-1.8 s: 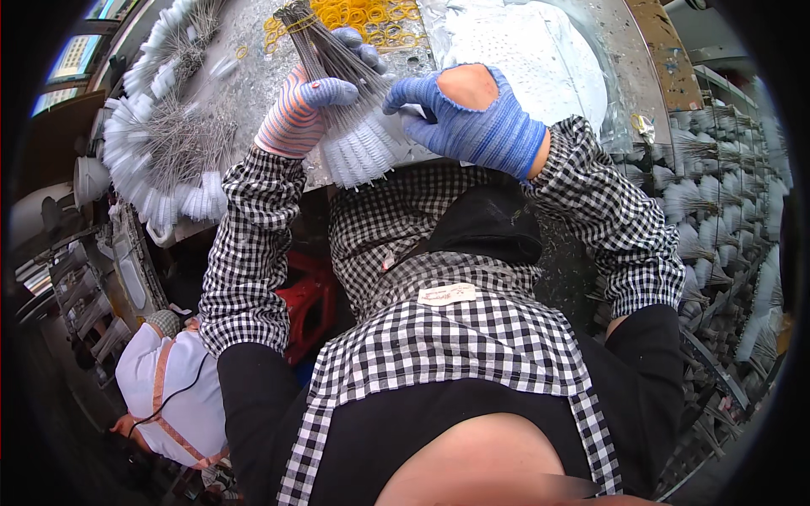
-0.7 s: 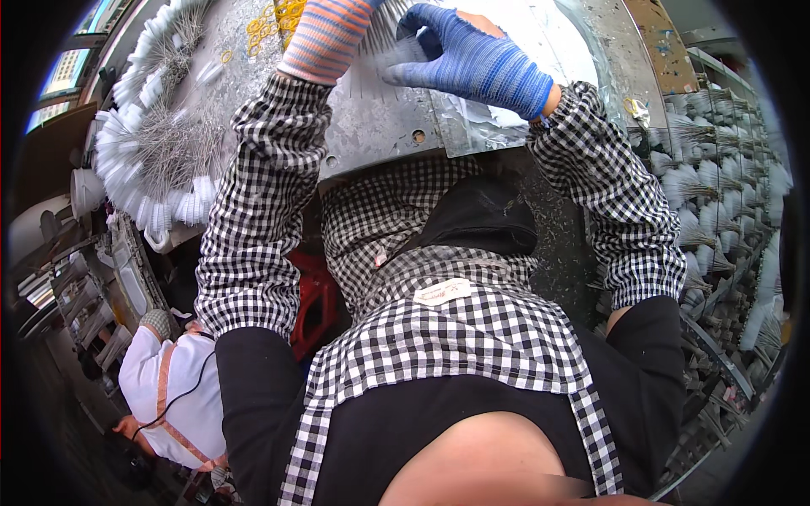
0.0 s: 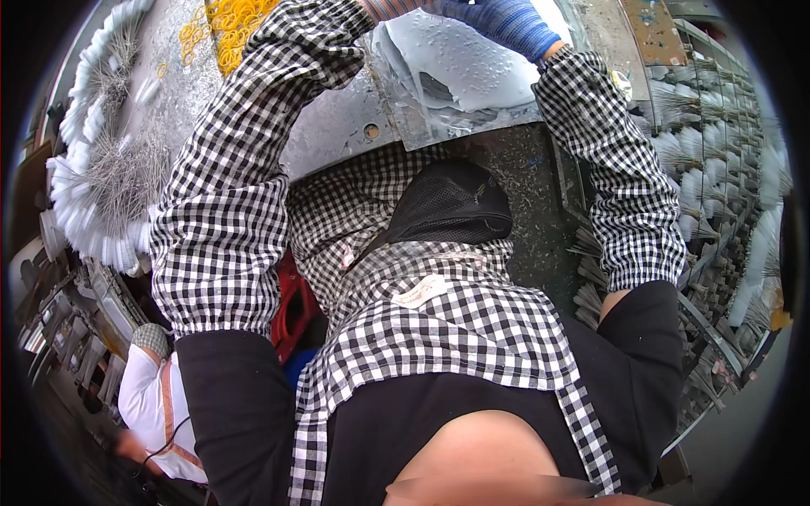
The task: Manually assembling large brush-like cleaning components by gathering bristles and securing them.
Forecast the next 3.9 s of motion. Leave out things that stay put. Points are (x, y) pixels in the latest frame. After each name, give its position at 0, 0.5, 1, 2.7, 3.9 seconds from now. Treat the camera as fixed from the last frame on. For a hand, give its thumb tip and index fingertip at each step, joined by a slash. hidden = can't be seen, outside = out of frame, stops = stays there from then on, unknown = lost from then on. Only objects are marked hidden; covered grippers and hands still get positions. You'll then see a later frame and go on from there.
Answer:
rubber-banded bundle of white wire brushes: hidden hidden hidden (303, 113) (208, 134)
left hand: outside outside outside (313, 146)/(304, 122) (173, 181)/(187, 140)
right hand: (426, 4)/outside outside (418, 3)/outside (445, 165)/(447, 154) (417, 186)/(418, 177)

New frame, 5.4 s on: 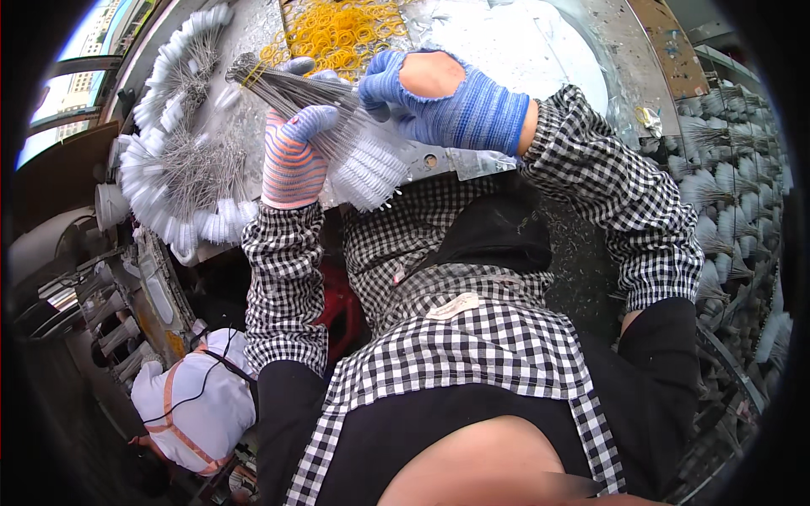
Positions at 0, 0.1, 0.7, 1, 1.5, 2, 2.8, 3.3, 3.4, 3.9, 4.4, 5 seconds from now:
rubber-banded bundle of white wire brushes: (339, 124) (339, 118) (339, 113) (341, 110) (337, 104) (351, 81) (528, 45) (533, 48) (536, 49) (531, 47) (521, 47) (347, 87)
left hand: (324, 116)/(305, 67) (328, 112)/(316, 63) (325, 107)/(321, 54) (325, 105)/(320, 49) (318, 105)/(308, 50) (341, 63)/(336, 14) (502, 41)/(515, 19) (511, 44)/(522, 26) (512, 44)/(523, 26) (500, 43)/(518, 23) (498, 54)/(509, 29) (293, 80)/(294, 64)
right hand: (393, 119)/(374, 105) (395, 112)/(383, 108) (393, 112)/(388, 90) (388, 111)/(382, 83) (380, 121)/(378, 103) (387, 101)/(383, 78) (480, 50)/(476, 38) (486, 57)/(483, 40) (486, 56)/(483, 36) (483, 55)/(478, 41) (477, 56)/(466, 40) (513, 80)/(516, 52)

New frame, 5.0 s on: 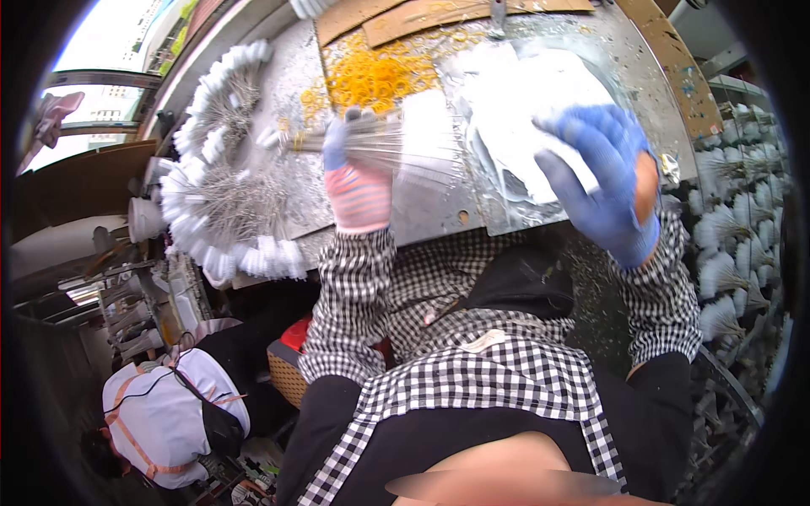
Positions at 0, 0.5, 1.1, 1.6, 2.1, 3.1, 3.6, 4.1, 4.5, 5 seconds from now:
rubber-banded bundle of white wire brushes: (390, 143) (320, 189) (314, 187) (310, 190) (317, 183) (390, 148) (388, 137) (483, 96) (548, 115) (544, 105)
left hand: (340, 134)/(341, 117) (291, 218)/(308, 187) (285, 217)/(302, 194) (273, 225)/(289, 194) (275, 219)/(289, 186) (369, 92)/(389, 98) (350, 82)/(381, 86) (499, 88)/(509, 58) (530, 109)/(543, 99) (525, 100)/(543, 87)
right hand: (540, 151)/(544, 127) (470, 256)/(469, 246) (463, 270)/(462, 260) unknown

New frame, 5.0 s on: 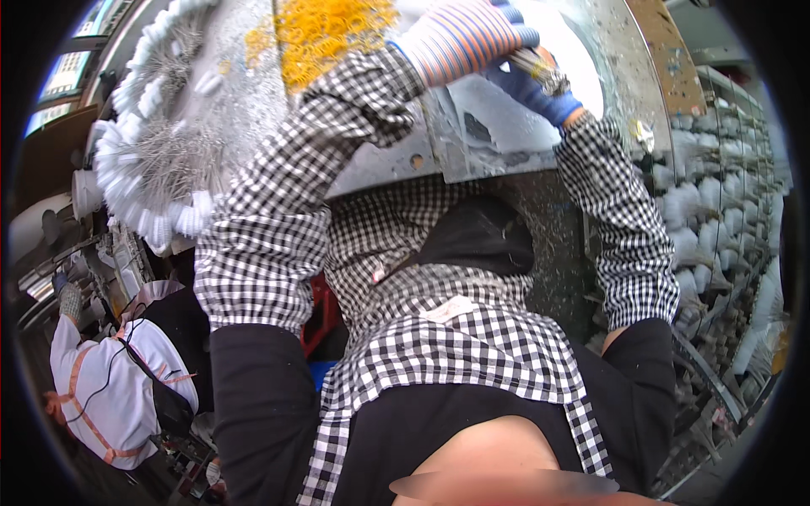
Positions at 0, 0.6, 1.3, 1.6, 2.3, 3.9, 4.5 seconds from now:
rubber-banded bundle of white wire brushes: (529, 61) (380, 131) (165, 66) (167, 60) (153, 82) outside outside
left hand: (512, 50)/(534, 40) (351, 86)/(420, 74) (132, 39)/(134, 37) (133, 33)/(137, 30) (129, 42)/(132, 39) unknown
right hand: (486, 67)/(491, 56) outside (131, 0)/(130, 1) (127, 6)/(130, 3) (117, 20)/(123, 13) unknown

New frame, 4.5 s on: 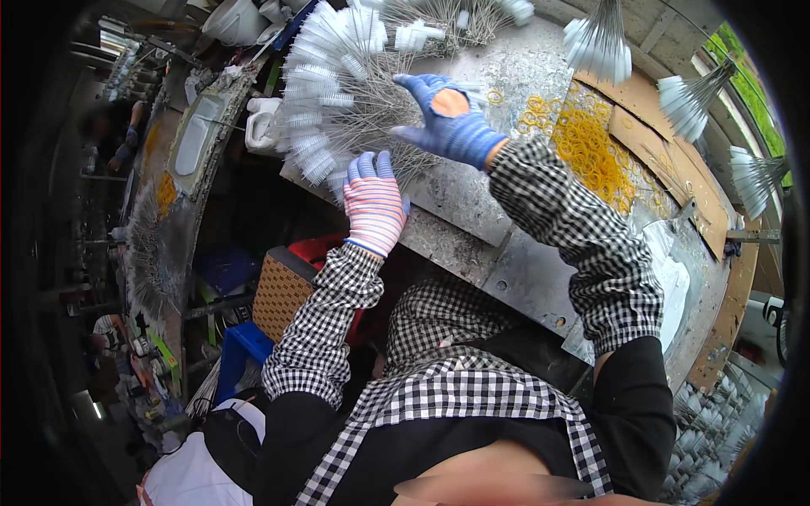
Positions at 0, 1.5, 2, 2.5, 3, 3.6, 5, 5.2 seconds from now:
loose bunch of white wire brushes: (354, 171) (382, 212) (373, 231) hidden hidden (537, 250) (501, 304) (477, 292)
left hand: (408, 197)/(382, 151) (393, 210)/(392, 194) (395, 236)/(400, 218) (560, 269)/(571, 246) (551, 278)/(567, 244) (535, 285)/(553, 234) (454, 318)/(458, 311) (469, 317)/(468, 317)
right hand: (397, 130)/(401, 77) (410, 104)/(372, 75) (443, 130)/(432, 76) (547, 251)/(563, 220) (481, 294)/(494, 227) (510, 272)/(553, 230) (515, 359)/(514, 350) (503, 346)/(509, 335)

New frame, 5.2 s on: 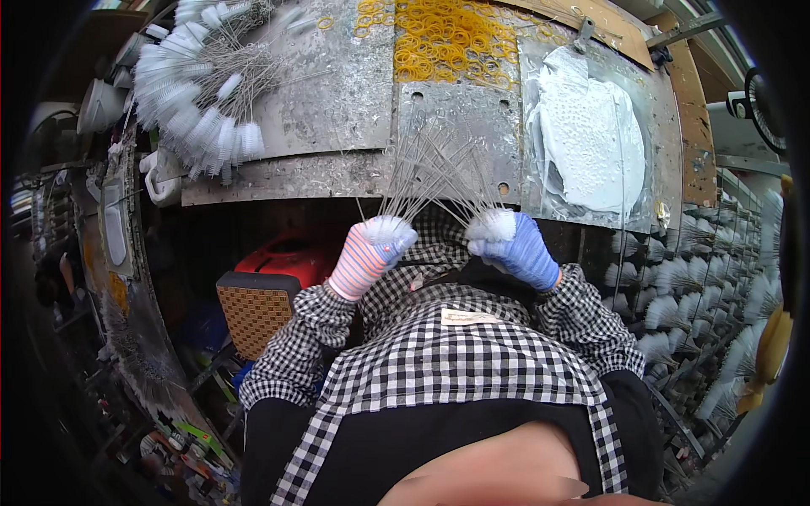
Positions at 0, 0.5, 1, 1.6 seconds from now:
loose bunch of white wire brushes: (405, 213) (389, 223) (264, 200) (460, 205)
left hand: (413, 243)/(413, 243) (411, 243)/(414, 248) (309, 212)/(306, 217) (478, 259)/(479, 238)
right hand: (466, 255)/(466, 240) (456, 228)/(457, 216) (517, 219)/(514, 212) (447, 248)/(449, 221)

